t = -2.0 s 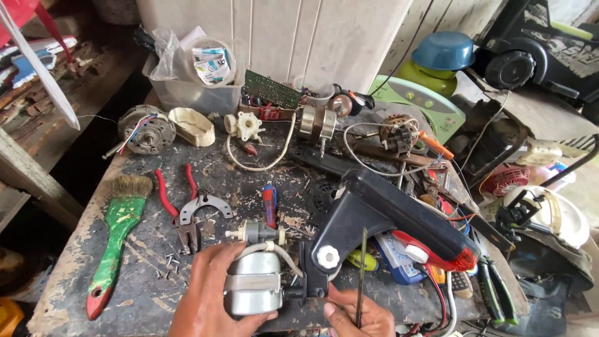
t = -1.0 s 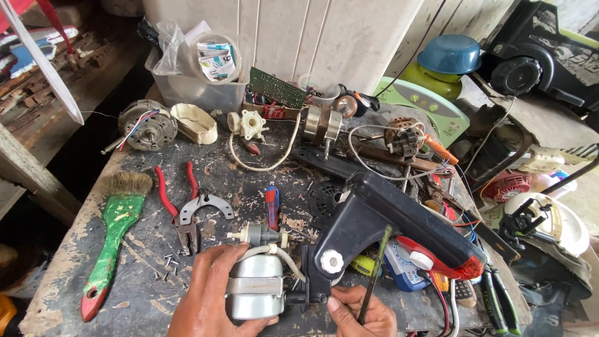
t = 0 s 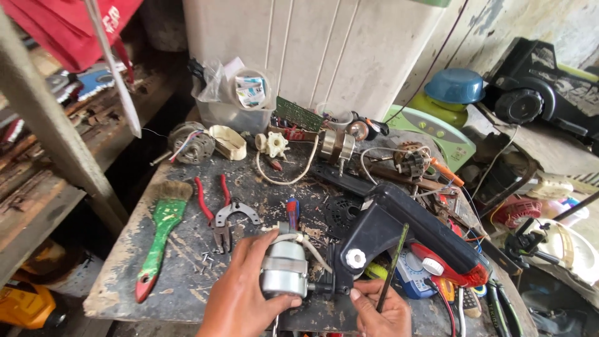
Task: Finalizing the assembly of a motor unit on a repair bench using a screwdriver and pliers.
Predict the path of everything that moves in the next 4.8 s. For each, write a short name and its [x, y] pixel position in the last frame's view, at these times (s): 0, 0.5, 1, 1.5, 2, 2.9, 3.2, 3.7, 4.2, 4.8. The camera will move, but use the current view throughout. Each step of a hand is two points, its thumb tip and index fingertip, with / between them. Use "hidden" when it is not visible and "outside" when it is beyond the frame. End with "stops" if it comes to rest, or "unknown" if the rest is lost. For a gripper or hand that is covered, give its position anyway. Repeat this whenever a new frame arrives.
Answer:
silver electric fan motor: [285, 265] [284, 263] [289, 265] [285, 265] [286, 267] [295, 261] [296, 266] [294, 269] [294, 276] [296, 278]
black and red plastic fan base: [410, 227] [414, 234] [437, 246] [439, 284] stops
thin green-black hacksaw blade: [392, 269] [384, 266] [374, 273] [339, 302] [330, 303] [312, 306] [318, 297] [314, 300] [318, 288] [318, 292]
left hand: [299, 303]/[276, 231] [299, 299]/[274, 228] [302, 301]/[279, 229] [309, 298]/[278, 228] [309, 298]/[278, 230] [313, 295]/[283, 229] [312, 296]/[284, 232] [312, 300]/[287, 236] [310, 304]/[287, 241] [311, 309]/[291, 245]
right hand: [353, 290]/[353, 288] [349, 287]/[349, 286] [348, 293]/[347, 284] [341, 335]/[335, 322] unknown

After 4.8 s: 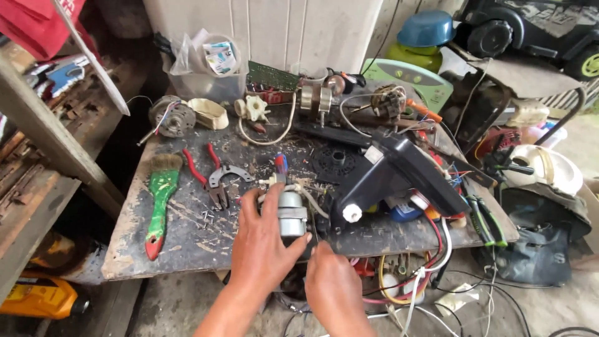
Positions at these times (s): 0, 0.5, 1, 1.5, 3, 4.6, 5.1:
thin green-black hacksaw blade: [314, 229] [314, 245] [316, 234] [317, 233] [314, 227] hidden hidden
right hand: [315, 256]/[317, 262] [315, 295]/[322, 257] [326, 286]/[325, 247] [323, 287]/[319, 250] [319, 281]/[324, 242] unknown

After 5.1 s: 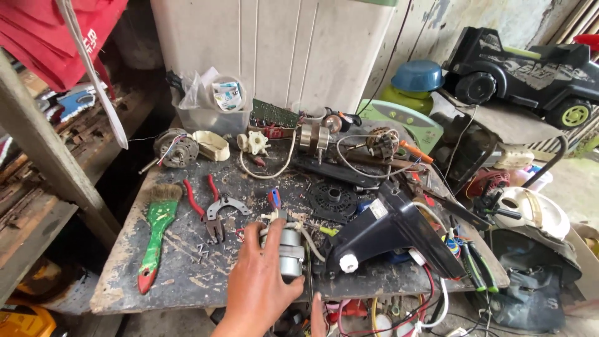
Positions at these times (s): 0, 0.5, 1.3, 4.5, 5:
silver electric fan motor: [288, 251] [288, 241] [276, 239] [279, 227] [279, 227]
black and red plastic fan base: [398, 229] [398, 229] [405, 224] [255, 282] [251, 280]
thin green-black hacksaw blade: hidden [357, 248] [408, 223] hidden hidden
left hand: [303, 281]/[277, 217] [302, 278]/[278, 213] [268, 280]/[270, 212] [274, 287]/[253, 287] [279, 282]/[257, 283]

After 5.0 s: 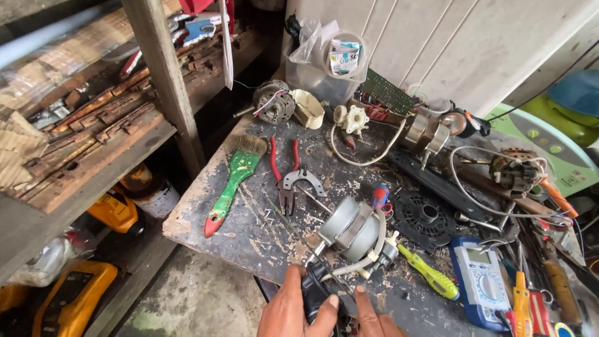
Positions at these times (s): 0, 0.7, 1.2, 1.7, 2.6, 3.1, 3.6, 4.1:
black and red plastic fan base: [319, 304] outside outside outside outside outside outside outside
thin green-black hacksaw blade: hidden [307, 257] [306, 250] [338, 281] [304, 246] [328, 250] [333, 248] [342, 235]
left hand: [335, 293]/[310, 279] [319, 286]/[312, 295] [323, 287]/[317, 286] [321, 287]/[313, 289] [315, 281]/[309, 290] [327, 270]/[315, 259] [321, 268]/[311, 257] [325, 279]/[314, 255]

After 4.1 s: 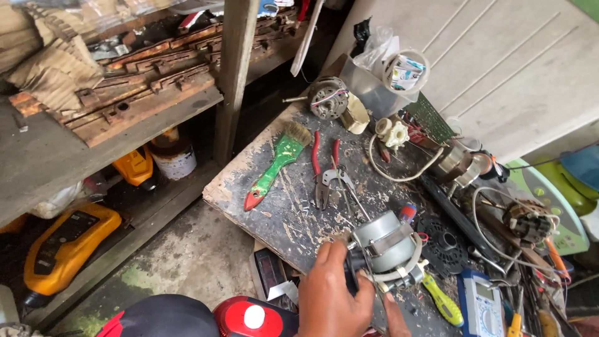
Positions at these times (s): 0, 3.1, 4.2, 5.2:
black and red plastic fan base: [295, 323] [353, 308] outside outside
thin green-black hacksaw blade: [360, 239] [325, 215] [372, 228] [371, 229]
left hand: [360, 275]/[350, 250] [349, 260]/[343, 257] [353, 258]/[356, 259] [366, 268]/[356, 272]
right hand: [366, 327]/[378, 280] [359, 300]/[354, 283] [397, 329]/[394, 276] [393, 333]/[392, 278]

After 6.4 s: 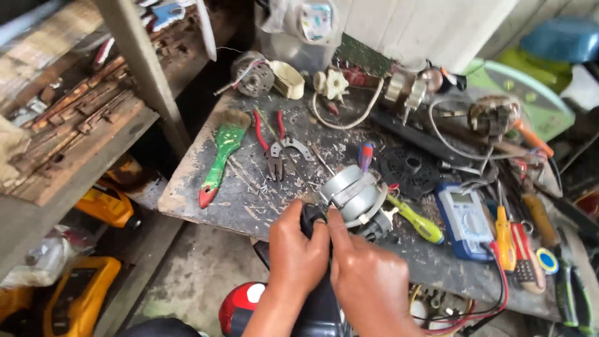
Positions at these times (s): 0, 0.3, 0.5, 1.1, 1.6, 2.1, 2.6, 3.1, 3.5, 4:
black and red plastic fan base: [316, 307] [316, 299] [319, 302] [321, 304] [326, 293] [321, 282] [322, 267] stops
thin green-black hacksaw blade: [298, 168] [313, 169] [303, 171] [319, 187] [336, 206] [317, 200] [309, 185] [307, 187] [325, 208] [305, 183]
left hand: [319, 216]/[316, 214] [319, 218]/[315, 220] [320, 216]/[322, 201] [315, 216]/[308, 224] [315, 216]/[318, 212] [314, 214]/[317, 209] [315, 216]/[316, 198] [315, 217]/[313, 202] [313, 218]/[312, 207] [315, 219]/[313, 207]
right hand: [338, 248]/[335, 207] [355, 266]/[345, 223] [361, 266]/[349, 223] [345, 243]/[335, 203] [360, 258]/[349, 228] [348, 245]/[340, 215] [345, 239]/[336, 210] [343, 235]/[333, 206] [342, 244]/[333, 207] [342, 238]/[332, 203]

